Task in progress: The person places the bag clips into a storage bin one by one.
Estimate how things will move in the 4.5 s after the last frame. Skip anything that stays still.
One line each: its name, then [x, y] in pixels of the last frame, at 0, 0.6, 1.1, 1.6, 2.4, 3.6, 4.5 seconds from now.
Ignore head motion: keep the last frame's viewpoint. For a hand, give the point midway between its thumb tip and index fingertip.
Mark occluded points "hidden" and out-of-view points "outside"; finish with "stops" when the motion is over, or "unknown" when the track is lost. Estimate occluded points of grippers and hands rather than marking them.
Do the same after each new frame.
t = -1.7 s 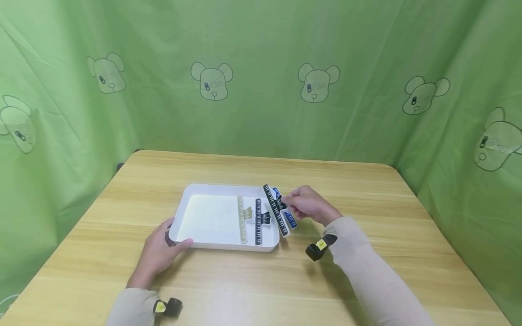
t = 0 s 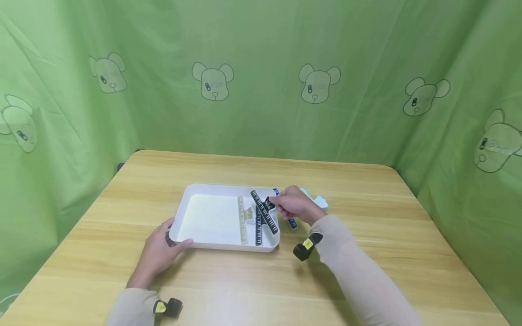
black patterned bag clip: [265, 210] [261, 211] [258, 212] [256, 212] [253, 213] [247, 215] [246, 215]
right hand: [285, 204] [281, 204] [279, 205] [277, 205] [273, 207] [267, 209] [267, 211]

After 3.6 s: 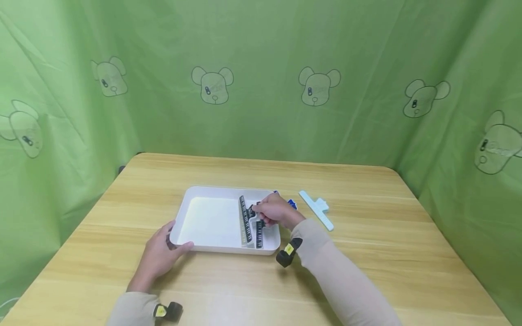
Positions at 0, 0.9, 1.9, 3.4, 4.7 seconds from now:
black patterned bag clip: [247, 217] [246, 218] [241, 220] [238, 221] [234, 222]
right hand: [267, 212] [267, 213] [261, 214] [258, 217] [254, 217]

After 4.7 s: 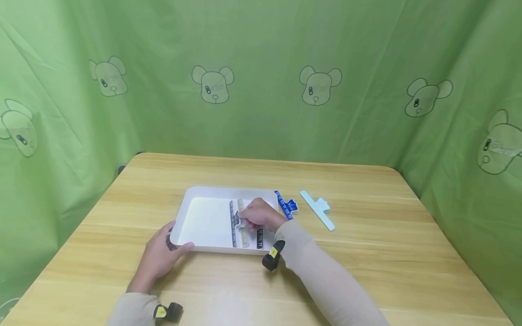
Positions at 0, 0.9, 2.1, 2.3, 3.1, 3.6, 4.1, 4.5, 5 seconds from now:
right hand: [254, 217] [253, 219] [261, 216] [263, 214] [291, 203] [306, 201] [316, 201] [324, 200] [332, 199]

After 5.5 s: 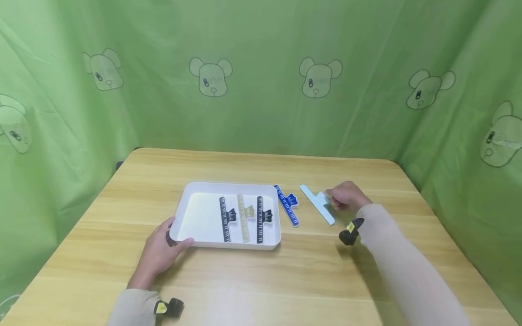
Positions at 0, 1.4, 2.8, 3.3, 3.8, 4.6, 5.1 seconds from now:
light blue bag clip: [318, 204] [318, 204] [318, 200] [315, 199] [314, 199] [310, 198] [306, 198]
right hand: [339, 195] [338, 198] [338, 194] [334, 193] [333, 193] [329, 192] [325, 191]

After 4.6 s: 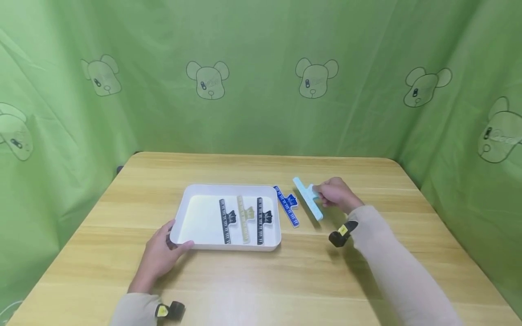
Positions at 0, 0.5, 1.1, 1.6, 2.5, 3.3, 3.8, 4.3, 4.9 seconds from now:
light blue bag clip: [309, 197] [306, 198] [300, 198] [297, 198] [292, 200] [286, 200] [283, 201] [281, 200] [277, 200]
right hand: [328, 191] [325, 191] [319, 191] [316, 192] [310, 191] [305, 192] [302, 192] [301, 192] [297, 192]

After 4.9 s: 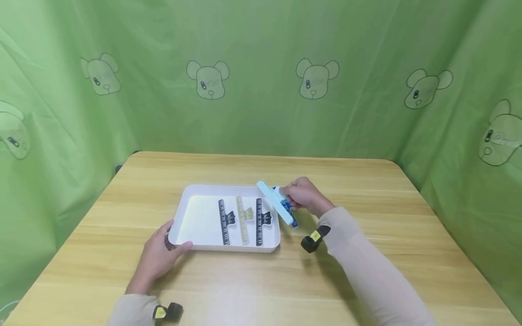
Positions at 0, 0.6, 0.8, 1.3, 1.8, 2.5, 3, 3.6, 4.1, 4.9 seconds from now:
light blue bag clip: [277, 201] [273, 202] [271, 204] [268, 206] [263, 206] [259, 207] [256, 208] [252, 206] [247, 207] [239, 207]
right hand: [296, 193] [292, 194] [291, 196] [286, 198] [283, 197] [278, 199] [274, 201] [270, 197] [265, 198] [256, 198]

